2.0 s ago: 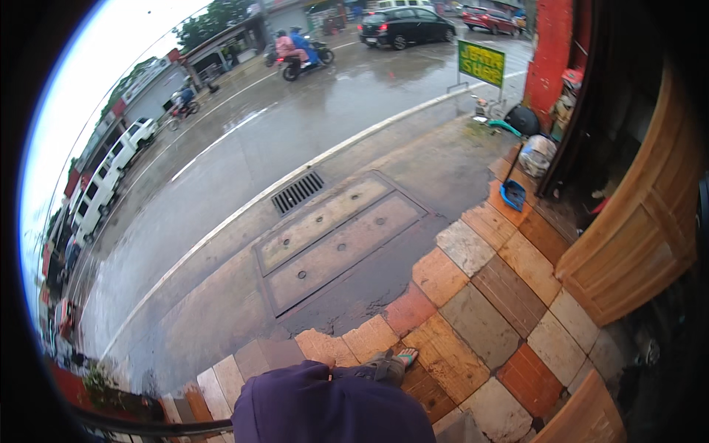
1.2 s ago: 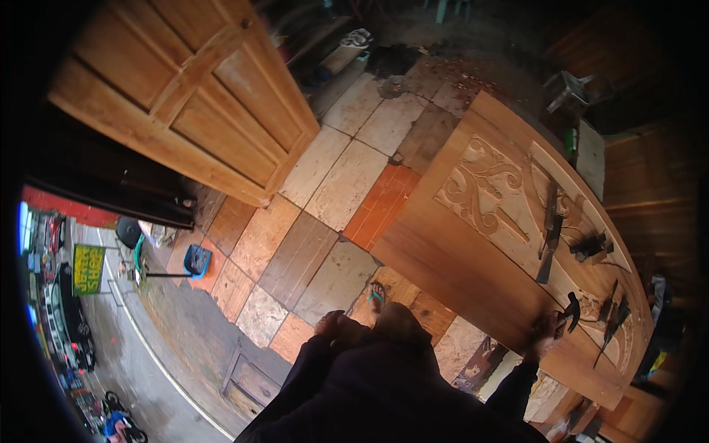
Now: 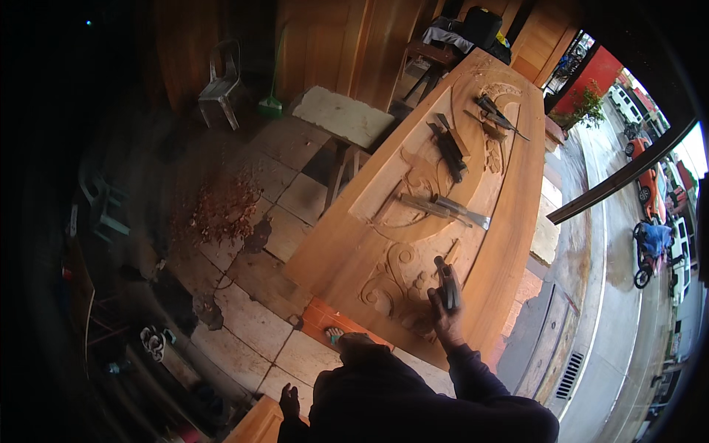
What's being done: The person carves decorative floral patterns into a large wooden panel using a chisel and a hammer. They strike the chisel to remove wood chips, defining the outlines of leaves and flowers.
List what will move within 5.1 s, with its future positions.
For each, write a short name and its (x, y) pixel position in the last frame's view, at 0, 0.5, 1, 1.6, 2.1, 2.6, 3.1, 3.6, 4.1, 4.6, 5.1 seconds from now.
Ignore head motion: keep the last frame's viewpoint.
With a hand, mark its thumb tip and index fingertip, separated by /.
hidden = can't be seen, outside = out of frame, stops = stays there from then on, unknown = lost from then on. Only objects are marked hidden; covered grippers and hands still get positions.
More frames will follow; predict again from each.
claw hammer: (448, 286) (378, 199) (403, 225) (370, 158) (362, 119) (363, 123) (434, 77) (455, 94) (452, 97) (442, 96) (448, 91)
left hand: (293, 387)/(288, 383) (247, 344)/(246, 340) (210, 240)/(211, 244) (229, 192)/(229, 195) (265, 119)/(261, 125) (314, 98)/(307, 106) (418, 65)/(423, 68) (499, 86)/(505, 83) (518, 102)/(524, 100) (454, 82)/(468, 86) (474, 95)/(487, 97)
right hand: (429, 290)/(448, 267) (365, 198)/(368, 205) (382, 223)/(392, 219) (360, 149)/(378, 153) (359, 114)/(356, 118) (358, 120)/(356, 123) (429, 74)/(427, 78) (451, 90)/(451, 94) (448, 92)/(452, 100) (439, 88)/(445, 103) (444, 85)/(453, 96)

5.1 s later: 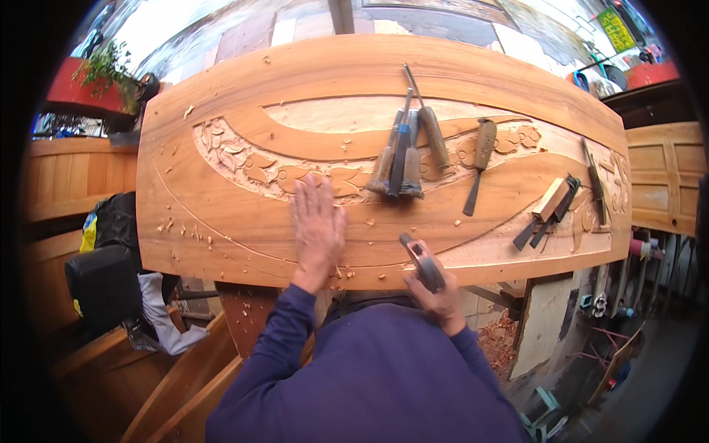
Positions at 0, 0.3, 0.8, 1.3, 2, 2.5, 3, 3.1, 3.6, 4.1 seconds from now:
claw hammer: (424, 265) (490, 291) (503, 252) (467, 226) (411, 219) (411, 220) (398, 228) (392, 225) (377, 222) (363, 213)
wooden-handled gouge chisel: (384, 163) (384, 163) (368, 174) (336, 166) (303, 144) (293, 172) (293, 182) (294, 183) (289, 178) (284, 177)
left hand: (345, 212)/(331, 182) (384, 217)/(383, 195) (367, 188)/(348, 170) (361, 167)/(329, 140) (343, 137)/(322, 123) (325, 170)/(318, 173) (321, 192)/(311, 192) (321, 192)/(311, 193) (316, 194)/(306, 189) (312, 195)/(302, 188)
right hand: (412, 282)/(424, 250) (466, 295)/(474, 287) (482, 259)/(486, 253) (447, 242)/(456, 215) (390, 235)/(410, 201) (389, 240)/(408, 210) (375, 250)/(388, 232) (369, 244)/(381, 231) (356, 237)/(373, 215) (335, 228)/(365, 199)

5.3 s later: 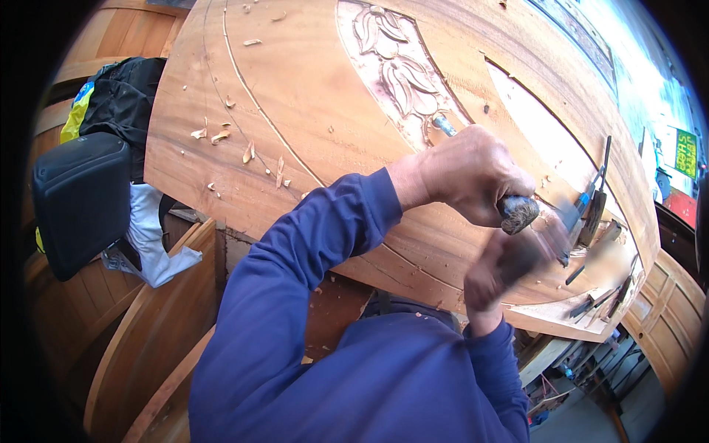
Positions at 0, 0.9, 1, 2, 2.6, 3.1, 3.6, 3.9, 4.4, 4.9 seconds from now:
claw hammer: (537, 246) (565, 251) (567, 248) (595, 185) (599, 124) outside hidden hidden hidden (531, 22)
wooden-handled gouge chisel: (482, 166) (477, 208) (481, 208) (399, 68) (396, 67) (389, 68) (400, 66) (410, 64) (413, 62) (407, 88)
left hand: (511, 214)/(505, 197) (527, 237)/(524, 220) (532, 232)/(534, 202) outside/(381, 17) outside/(379, 17) (386, 9)/(384, 14) (393, 15)/(389, 13) (409, 9)/(400, 4) (418, 15)/(409, 21) (442, 48)/(432, 57)
right hand: (509, 238)/(551, 234) (524, 246)/(573, 230) (526, 252)/(573, 232) (562, 204)/(591, 169) (563, 158)/(591, 109) (496, 4)/outside outside outside outside (536, 61)/(523, 24)

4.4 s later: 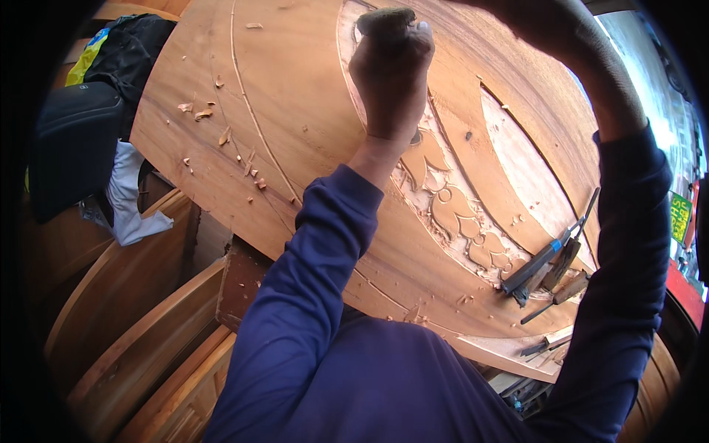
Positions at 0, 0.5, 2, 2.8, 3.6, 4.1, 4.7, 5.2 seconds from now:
claw hammer: hidden (536, 56) (576, 124) (572, 135) (579, 214) (552, 252) (564, 215) (172, 170)
wooden-handled gouge chisel: (401, 75) (379, 102) (475, 129) (482, 131) (354, 257) (284, 199) (344, 154) (335, 152)
left hand: (418, 28)/(407, 33) (424, 67)/(415, 74) (530, 138)/(524, 112) (544, 142)/(534, 109) (382, 241)/(371, 199) (275, 196)/(252, 187) (330, 150)/(320, 148) (334, 149)/(299, 144)
right hand: (443, 6)/outside (532, 97)/(527, 56) (548, 150)/(557, 124) (558, 151)/(583, 114) (548, 230)/(569, 211) (525, 270)/(546, 249) (530, 237)/(558, 205) (288, 152)/(208, 129)

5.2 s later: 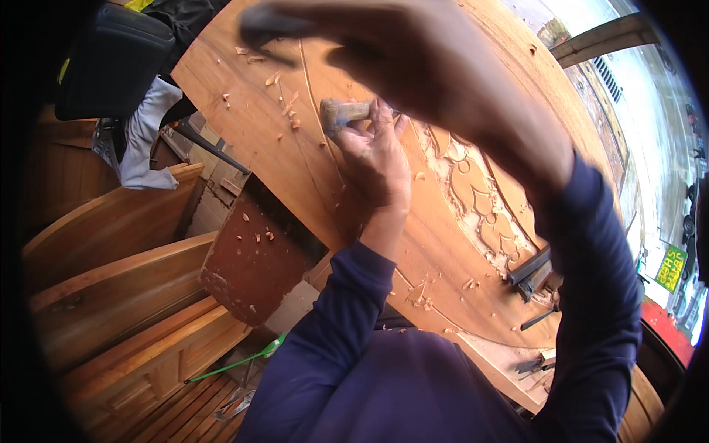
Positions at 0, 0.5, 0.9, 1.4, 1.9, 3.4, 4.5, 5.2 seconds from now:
claw hammer: (271, 31) (308, 102) (283, 62) (413, 27) (571, 234) (563, 232) (574, 170) (528, 301)
wooden-handled gouge chisel: (374, 112) (388, 109) (394, 98) (425, 75) (393, 139) (493, 155) (500, 121) (457, 176)
left hand: (376, 105)/(342, 101) (389, 99)/(362, 98) (404, 92)/(371, 88) (452, 72)/(427, 51) (423, 130)/(404, 104) (526, 194)/(534, 173) (541, 154)/(537, 119) (474, 212)/(466, 201)
right hand: (368, 54)/(321, 12) (315, 59)/(272, 79) (343, 43)/(294, 62) (467, 19)/(421, 16) (545, 248)/(573, 221) (534, 236)/(551, 224) (547, 188)/(569, 173) (493, 291)/(549, 290)

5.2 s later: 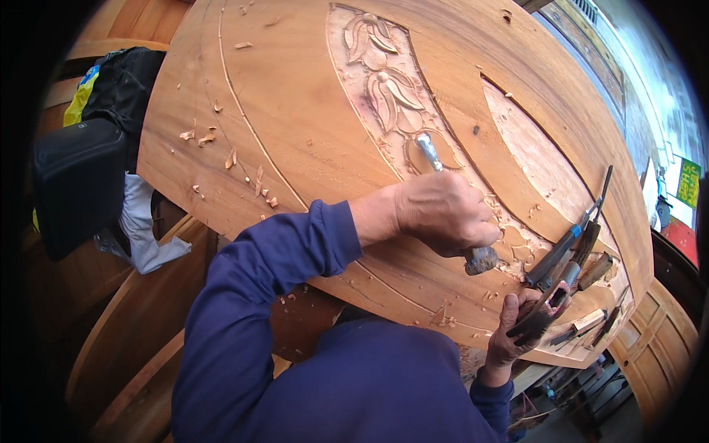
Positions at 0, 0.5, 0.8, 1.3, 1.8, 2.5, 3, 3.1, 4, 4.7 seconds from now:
claw hammer: (545, 307) (523, 282) (462, 276) (546, 297) (568, 278) (580, 251) (613, 32) (609, 30) (519, 32) (548, 47)
wooden-handled gouge chisel: (452, 202) (451, 201) (439, 203) (494, 241) (396, 97) (428, 72) (429, 72) (426, 72) (441, 69) (444, 81)
left hand: (476, 236)/(466, 229) (470, 237)/(462, 225) (456, 232)/(451, 221) (524, 260)/(529, 220) (403, 47)/(416, 40) (450, 15)/(459, 16) (445, 11)/(456, 13) (444, 14)/(453, 14) (471, 34)/(478, 21) (471, 56)/(477, 46)
right hand: (510, 299)/(565, 292) (478, 281)/(496, 263) (446, 284)/(452, 282) (518, 296)/(562, 286) (530, 275)/(587, 259) (542, 247)/(594, 224) unknown

